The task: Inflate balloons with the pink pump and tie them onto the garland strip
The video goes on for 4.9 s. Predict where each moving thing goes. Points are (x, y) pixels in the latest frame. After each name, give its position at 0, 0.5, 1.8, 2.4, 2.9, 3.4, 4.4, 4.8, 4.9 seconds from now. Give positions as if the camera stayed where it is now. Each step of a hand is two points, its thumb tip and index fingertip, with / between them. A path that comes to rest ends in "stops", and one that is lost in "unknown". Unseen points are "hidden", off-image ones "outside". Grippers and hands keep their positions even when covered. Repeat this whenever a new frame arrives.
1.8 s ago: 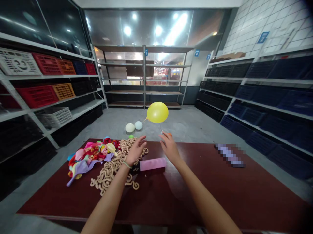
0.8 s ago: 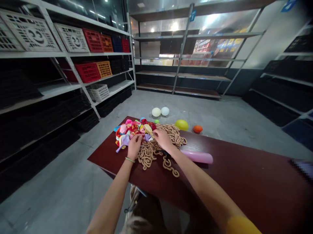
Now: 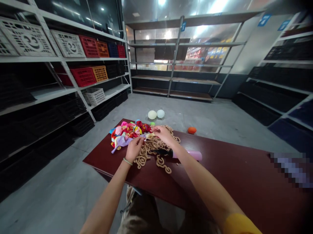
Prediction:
pale yellow balloon: (150, 135) (164, 132) (145, 126) (151, 127) (156, 130) (148, 129) (131, 126) (136, 125) (126, 124)
pink hand pump: (188, 155) (188, 155) (185, 148) (180, 147) (179, 147) (178, 147) (180, 147) stops
left hand: (145, 140)/(146, 140) (165, 134)/(168, 135) (155, 127)/(151, 127) (161, 129)/(157, 127) (162, 130)/(163, 130) unknown
right hand: (155, 133)/(152, 132) (173, 140)/(173, 138) (190, 156)/(187, 146) (186, 155)/(186, 145) (183, 155)/(183, 144) (186, 154)/(184, 143) (187, 154)/(187, 144) (185, 154)/(187, 145) (189, 153)/(190, 145)

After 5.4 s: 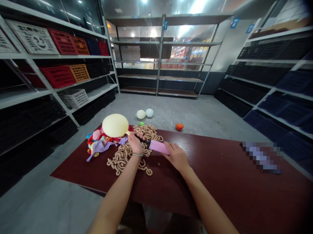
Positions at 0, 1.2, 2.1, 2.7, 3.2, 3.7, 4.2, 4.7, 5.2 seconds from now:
pale yellow balloon: (115, 125) hidden (118, 124) (114, 127) (103, 131) (110, 125) (112, 125) (101, 135) (107, 128)
pink hand pump: (156, 146) (158, 144) (161, 143) (156, 144) (162, 144) (164, 141) (159, 144) (159, 142) (168, 141)
right hand: (165, 152)/(165, 142) (169, 150)/(167, 140) (172, 149)/(169, 139) (166, 151)/(162, 141) (174, 148)/(171, 139) (177, 146)/(173, 138) (167, 150)/(165, 140) (171, 148)/(168, 138) (182, 145)/(178, 136)

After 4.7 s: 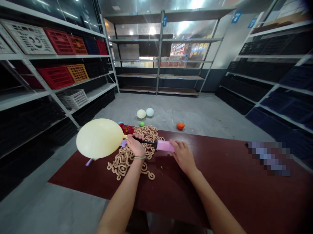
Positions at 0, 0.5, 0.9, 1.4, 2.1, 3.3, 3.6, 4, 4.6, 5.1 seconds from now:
pale yellow balloon: (100, 138) (106, 132) (110, 131) (103, 133) (104, 132) (106, 131) (107, 130) (100, 132) (102, 134) (105, 134)
pink hand pump: (161, 145) (171, 143) (158, 146) (163, 145) (166, 147) (173, 144) (160, 147) (170, 144) (168, 145) (162, 146)
left hand: (132, 134)/(134, 136) (134, 133)/(134, 135) (138, 134)/(138, 136) (134, 135)/(134, 137) (135, 134)/(136, 137) (137, 132)/(138, 134) (140, 132)/(141, 135) (133, 133)/(135, 136) (135, 134)/(137, 137) (139, 134)/(141, 136)
right hand: (173, 150)/(171, 140) (185, 147)/(181, 138) (169, 151)/(165, 141) (177, 150)/(174, 141) (179, 151)/(176, 143) (187, 147)/(185, 139) (170, 153)/(167, 143) (184, 149)/(181, 140) (182, 149)/(178, 140) (175, 152)/(171, 142)

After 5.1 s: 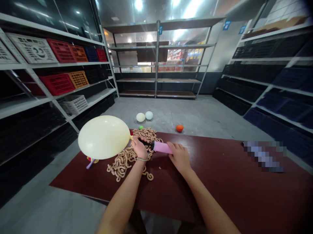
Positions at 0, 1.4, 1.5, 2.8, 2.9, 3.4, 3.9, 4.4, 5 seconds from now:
pale yellow balloon: (104, 137) (103, 133) (101, 133) (100, 133) (98, 134) (98, 135) (90, 120) (133, 107) (169, 120)
pink hand pump: (160, 147) (166, 146) (169, 145) (165, 147) (166, 147) (155, 149) (156, 150) (152, 162) (155, 160)
left hand: (137, 136)/(139, 138) (134, 134)/(136, 137) (133, 134)/(135, 137) (133, 135)/(135, 137) (131, 135)/(133, 137) (134, 135)/(137, 138) (121, 123)/(122, 128) (135, 132)/(132, 140) (159, 144)/(156, 149)
right hand: (173, 153)/(168, 143) (180, 150)/(177, 142) (183, 149)/(180, 141) (179, 151)/(175, 143) (179, 151)/(176, 143) (165, 156)/(160, 145) (168, 156)/(162, 146) (167, 163)/(159, 152) (161, 145)/(150, 133)

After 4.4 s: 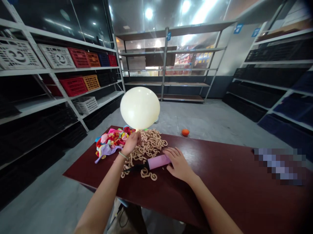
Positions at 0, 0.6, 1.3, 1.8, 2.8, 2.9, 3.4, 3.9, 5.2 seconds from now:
pale yellow balloon: (140, 108) (174, 122) (178, 129) (178, 124) (151, 116) (151, 116) (154, 119) (160, 122) (169, 130)
tan spiral clip: hidden hidden hidden hidden hidden hidden (156, 143) (158, 134) (141, 133)
left hand: (140, 131)/(138, 139) (164, 144)/(160, 149) (164, 149)/(161, 155) (162, 146)/(160, 148) (143, 134)/(143, 136) (143, 134)/(143, 136) (145, 136)/(144, 137) stops
right hand: (170, 164)/(162, 152) (165, 145)/(155, 132) (167, 145)/(161, 142) (166, 143)/(155, 140) (156, 144)/(155, 143) (153, 143)/(151, 142) (159, 136)/(159, 138) (161, 131)/(157, 130) (146, 127)/(145, 129)

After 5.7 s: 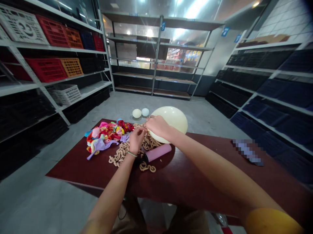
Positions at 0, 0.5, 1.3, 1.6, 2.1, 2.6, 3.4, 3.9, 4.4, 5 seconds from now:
tan spiral clip: (147, 126) (156, 125) (162, 130) (167, 127) (171, 127) (170, 130) (159, 133) (155, 136) (157, 138) (155, 136)
left hand: (146, 130)/(147, 130) (152, 122)/(150, 124) (157, 124)/(155, 127) (162, 126)/(160, 127) (166, 131)/(169, 128) (170, 134)/(167, 137) (160, 131)/(163, 139) (161, 136)/(158, 138) (163, 139)/(159, 138) (159, 135)/(154, 134)

